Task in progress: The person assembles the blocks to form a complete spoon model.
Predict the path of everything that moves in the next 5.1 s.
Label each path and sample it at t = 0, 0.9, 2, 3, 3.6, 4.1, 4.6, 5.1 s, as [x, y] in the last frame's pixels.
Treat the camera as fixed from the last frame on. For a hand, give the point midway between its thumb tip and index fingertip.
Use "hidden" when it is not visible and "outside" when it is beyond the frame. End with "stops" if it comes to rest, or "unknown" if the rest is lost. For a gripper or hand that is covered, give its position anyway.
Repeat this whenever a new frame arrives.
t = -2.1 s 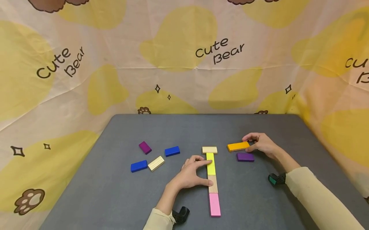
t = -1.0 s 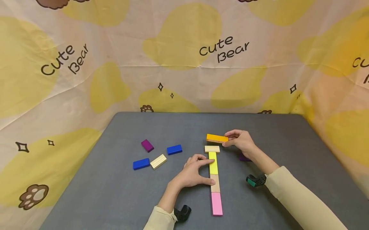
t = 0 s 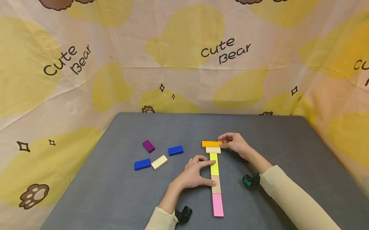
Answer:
right hand: [216, 143] [216, 143] [216, 142] [251, 154] [249, 159] [247, 162] [242, 162] [243, 162]

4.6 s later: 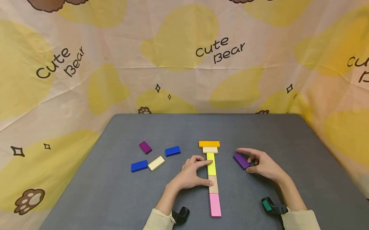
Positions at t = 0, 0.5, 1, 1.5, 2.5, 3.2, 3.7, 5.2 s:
dark purple block: [242, 161] [242, 162] [242, 163] [241, 156] [224, 135] [219, 135] stops
right hand: [239, 161] [239, 161] [240, 162] [239, 156] [222, 134] [218, 136] [217, 135] [222, 135]

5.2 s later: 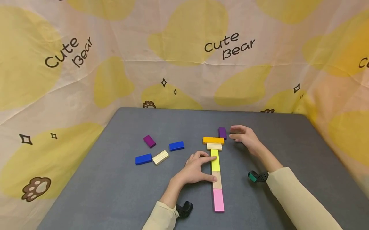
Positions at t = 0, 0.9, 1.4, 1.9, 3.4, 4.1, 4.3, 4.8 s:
left hand: [214, 168] [214, 168] [214, 168] [214, 168] [149, 156] [159, 158] stops
right hand: [227, 132] [217, 174] [216, 179] [214, 181] stops

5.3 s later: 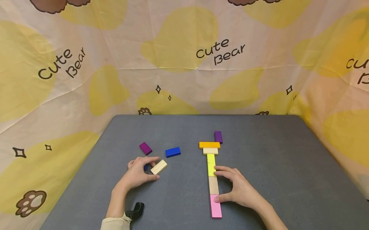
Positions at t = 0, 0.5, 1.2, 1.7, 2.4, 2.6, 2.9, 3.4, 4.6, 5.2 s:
striped natural wood block: [159, 167] [162, 169] [161, 170] [161, 170] [174, 153] [181, 145] [191, 137] [193, 134] [200, 136] [200, 136]
left hand: [156, 168] [159, 171] [159, 172] [159, 173] [171, 155] [178, 146] [188, 138] [190, 134] [196, 137] [196, 137]

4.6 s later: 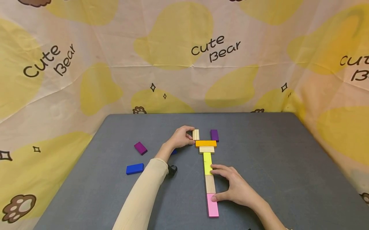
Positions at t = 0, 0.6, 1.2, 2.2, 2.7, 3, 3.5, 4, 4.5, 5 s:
left hand: [192, 136] [192, 136] [191, 137] [147, 153] [129, 166] stops

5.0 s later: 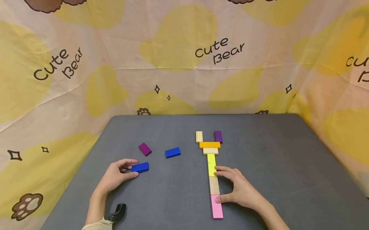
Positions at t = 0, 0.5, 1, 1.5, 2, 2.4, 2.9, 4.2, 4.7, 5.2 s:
blue block: [140, 167] [147, 164] [178, 152] [195, 135] [205, 136] [208, 137] stops
left hand: [135, 169] [141, 166] [172, 155] [189, 136] [201, 135] [202, 135] stops

